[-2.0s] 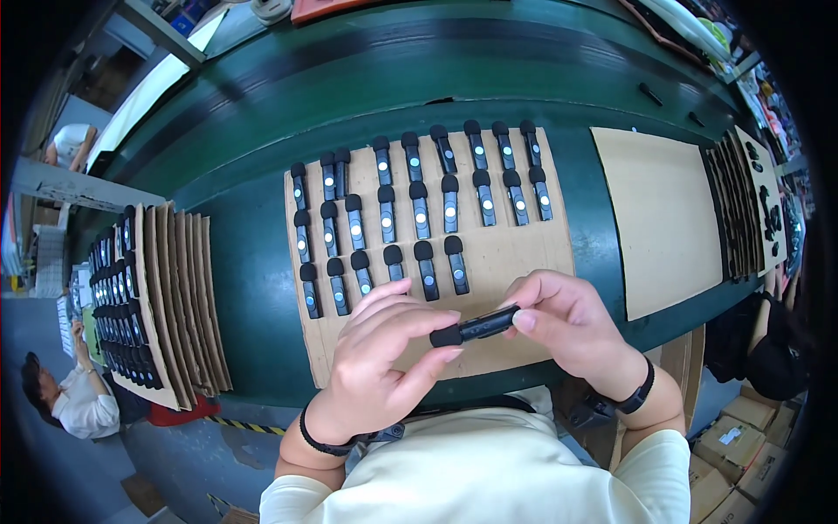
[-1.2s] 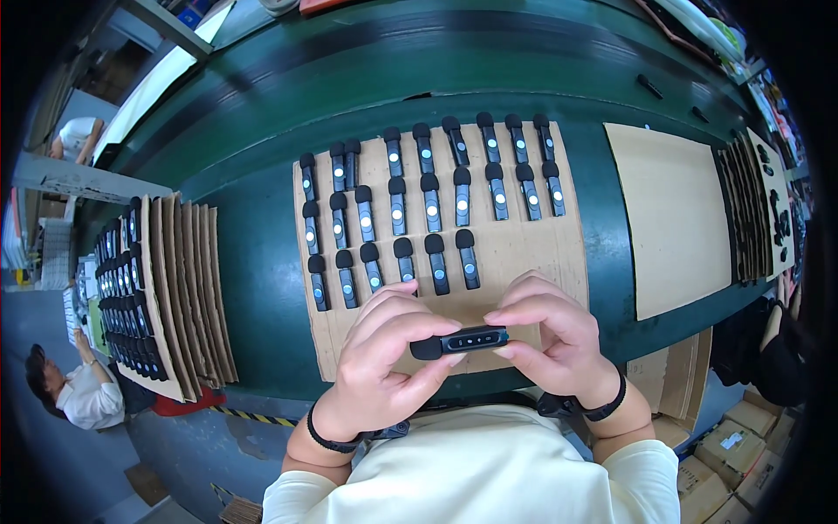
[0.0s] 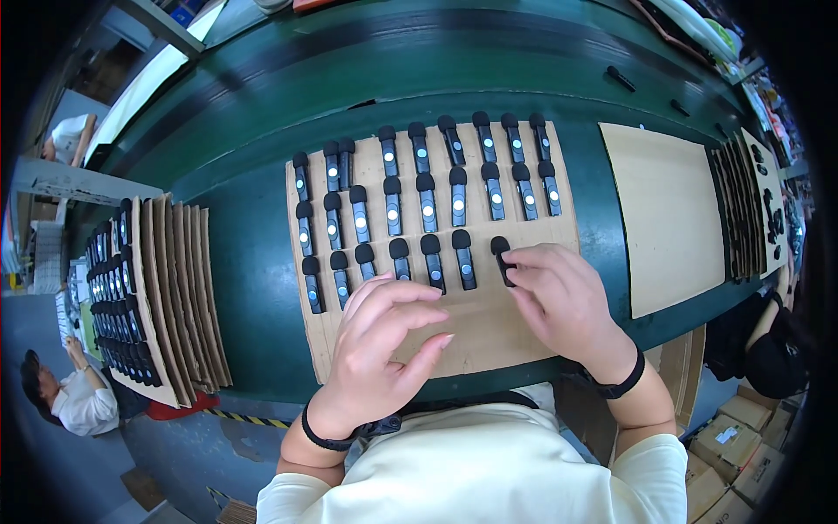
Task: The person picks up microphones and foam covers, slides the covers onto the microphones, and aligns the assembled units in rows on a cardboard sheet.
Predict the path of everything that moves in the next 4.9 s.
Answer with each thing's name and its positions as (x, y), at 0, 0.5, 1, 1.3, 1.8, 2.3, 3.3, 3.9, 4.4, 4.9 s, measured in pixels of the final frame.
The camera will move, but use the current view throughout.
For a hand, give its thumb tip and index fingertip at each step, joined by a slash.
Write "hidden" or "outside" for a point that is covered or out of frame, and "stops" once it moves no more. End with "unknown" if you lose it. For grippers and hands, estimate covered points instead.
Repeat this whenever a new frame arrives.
black microphone with foam cover: (621, 79) (621, 79) (621, 79) (592, 68) (542, 144) (490, 340) (467, 348) (464, 349) (494, 315) (536, 265)
left hand: (441, 339)/(439, 317) (432, 341)/(430, 322) (427, 336)/(424, 318) (419, 333)/(420, 318) (432, 338)/(429, 314) (463, 361)/(454, 319) (463, 358)/(460, 328) (472, 360)/(471, 333) (463, 348)/(461, 320) (443, 347)/(438, 325)
right hand: (517, 291)/(518, 277) (520, 286)/(513, 271) (600, 126)/(598, 114) (602, 80)/(610, 72) (587, 173)/(577, 160) (512, 357)/(514, 323) (486, 358)/(494, 326) (486, 357)/(487, 332) (493, 336)/(500, 317) (545, 299)/(543, 289)

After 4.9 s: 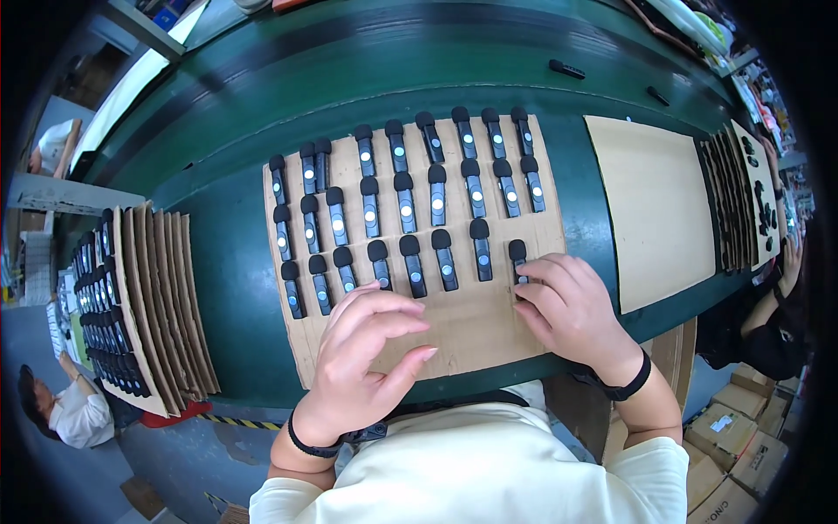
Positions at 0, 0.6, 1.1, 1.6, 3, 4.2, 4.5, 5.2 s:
black microphone with foam cover: (520, 265) (518, 246) stops
black microphone with foam cover: (567, 69) (567, 69) (538, 67) (505, 268) (454, 359) (548, 254) (548, 237) (557, 238)
black microphone with foam cover: (657, 96) (657, 96) (657, 96) (657, 96) (657, 96) (657, 96) (657, 96) (549, 70)
left hand: (426, 351)/(420, 329) (425, 350)/(419, 327) (423, 345)/(416, 322) (442, 352)/(439, 315) (448, 366)/(445, 343) (421, 350)/(424, 332) (424, 352)/(427, 333) (422, 344)/(423, 325)
right hand: (531, 298)/(529, 288) (556, 232)/(553, 207) (547, 72)/(548, 59) (543, 268)/(529, 250) (469, 354)/(469, 331) (552, 292)/(553, 282) (556, 275)/(557, 261) (556, 76)/(558, 63)

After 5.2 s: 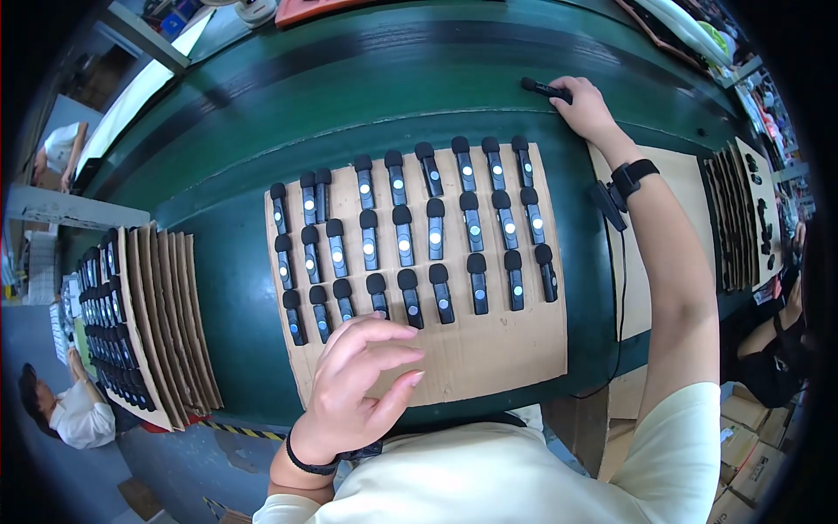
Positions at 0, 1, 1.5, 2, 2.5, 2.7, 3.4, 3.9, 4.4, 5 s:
black microphone with foam cover: (546, 90) (415, 385) (399, 375) (409, 377) (433, 408) (430, 408) (436, 406) (423, 410) (431, 400) (308, 384)
left hand: (414, 374)/(415, 358) (408, 381)/(401, 359) (396, 379)/(385, 358) (405, 379)/(397, 360) (439, 399)/(434, 370) (434, 402)/(429, 374) (434, 401)/(436, 377) (431, 409)/(427, 386) (437, 407)/(430, 383) (328, 385)/(307, 380)
right hand: (554, 95)/(556, 81) (542, 293)/(555, 275) (533, 291)/(548, 286) (537, 291)/(556, 278) (454, 405)/(453, 369) (455, 405)/(457, 373) (452, 404)/(462, 376) (447, 407)/(453, 375) (452, 404)/(458, 375) (478, 374)/(466, 363)

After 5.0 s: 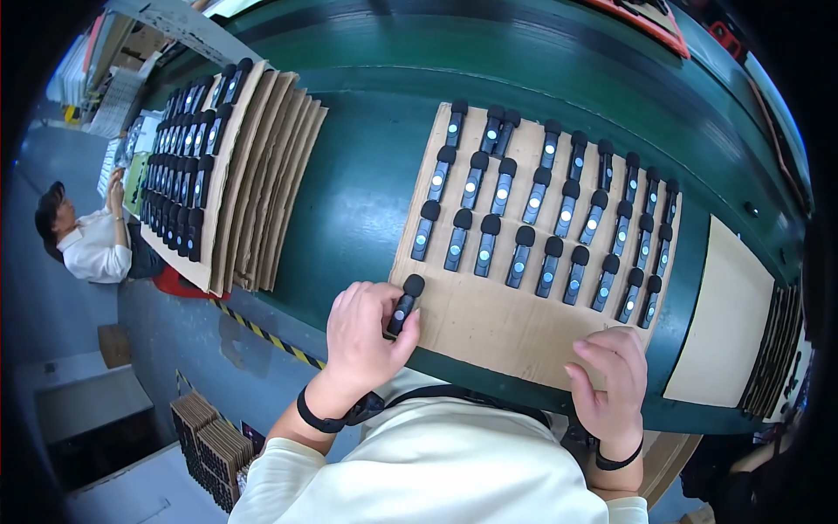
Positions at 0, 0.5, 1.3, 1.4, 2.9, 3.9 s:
black microphone with foam cover: (405, 304) (408, 297) (413, 284) stops
black microphone with foam cover: (750, 208) (750, 208) (750, 208) (750, 208) (585, 378) (580, 388)
right hand: (570, 367)/(579, 350) (569, 365)/(576, 349) (725, 235)/(728, 221) (726, 228)/(730, 214) (570, 391)/(593, 368) (548, 392)/(576, 376)

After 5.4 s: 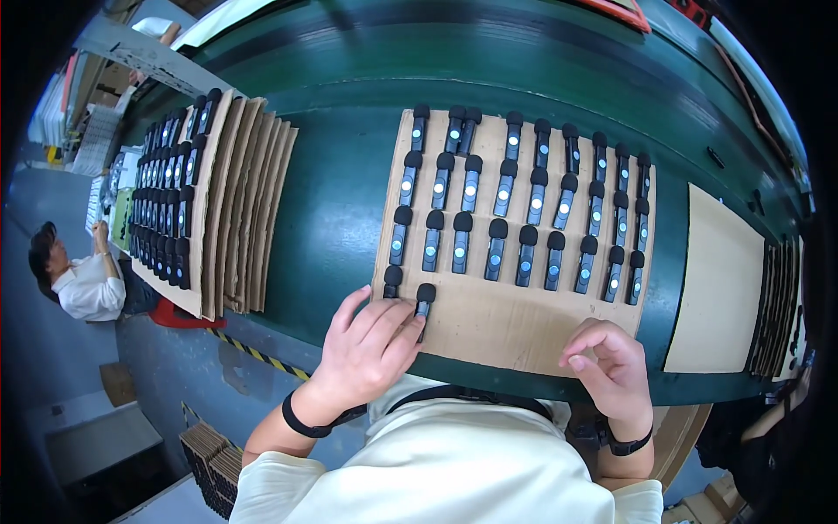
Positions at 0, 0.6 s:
right hand: (569, 359)/(570, 356) (609, 335)/(610, 333)

